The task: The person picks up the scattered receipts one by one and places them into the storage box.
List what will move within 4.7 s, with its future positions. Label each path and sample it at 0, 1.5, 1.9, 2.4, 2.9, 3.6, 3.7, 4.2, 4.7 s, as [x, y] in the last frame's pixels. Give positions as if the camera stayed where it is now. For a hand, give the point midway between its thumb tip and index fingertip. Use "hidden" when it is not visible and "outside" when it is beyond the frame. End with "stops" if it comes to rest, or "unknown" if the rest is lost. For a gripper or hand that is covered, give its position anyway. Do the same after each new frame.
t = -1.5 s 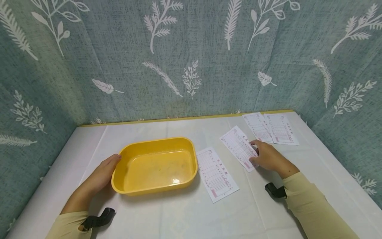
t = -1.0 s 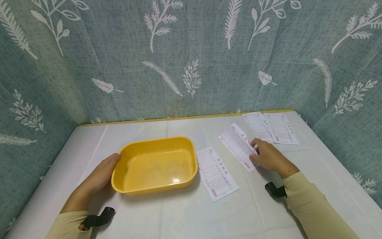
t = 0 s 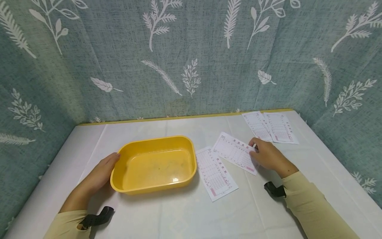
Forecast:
white receipt with pink print: [236, 152] [236, 152] [234, 148] [233, 146] [232, 144] [229, 145] [229, 145] [226, 145] [223, 147]
right hand: [244, 150] [245, 144] [244, 142] [244, 139] [243, 138] [241, 138] [240, 138] [238, 139] [236, 140]

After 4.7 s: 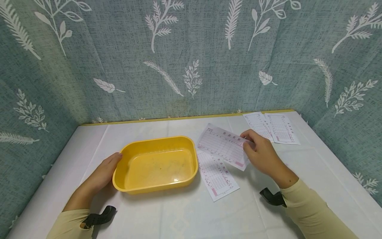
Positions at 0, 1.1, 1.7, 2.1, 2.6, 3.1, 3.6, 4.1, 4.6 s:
white receipt with pink print: [224, 147] [211, 152] [197, 151] [187, 151] [178, 153] [168, 151] [168, 158] [166, 165] [165, 167]
right hand: [237, 140] [225, 146] [210, 145] [200, 144] [192, 145] [182, 144] [179, 148] [176, 154] [176, 155]

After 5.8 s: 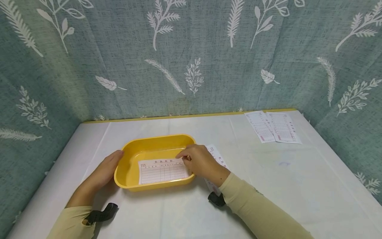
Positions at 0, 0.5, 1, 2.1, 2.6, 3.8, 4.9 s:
right hand: [175, 158] [176, 158] [176, 160] [176, 155] [194, 145] [207, 148] [208, 155]

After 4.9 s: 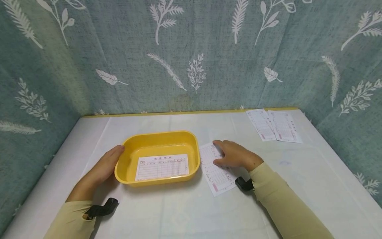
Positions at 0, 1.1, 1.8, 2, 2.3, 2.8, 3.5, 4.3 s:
white receipt with pink print: [217, 170] [217, 170] [217, 170] [217, 170] [217, 169] [218, 168] [219, 163] [220, 157]
right hand: [209, 152] [208, 152] [208, 152] [208, 152] [209, 155] [215, 154] [217, 149] [220, 142]

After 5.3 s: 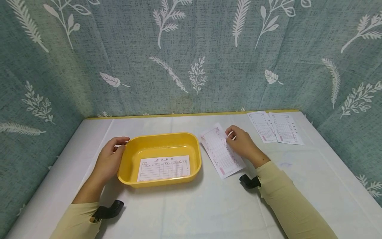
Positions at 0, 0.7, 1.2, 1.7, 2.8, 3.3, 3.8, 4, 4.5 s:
white receipt with pink print: [221, 151] [219, 143] [214, 144] [198, 145] [179, 149] [171, 150] [168, 159] [166, 162] [165, 166]
right hand: [221, 137] [223, 129] [217, 129] [199, 130] [176, 136] [169, 137] [163, 146] [162, 149] [163, 155]

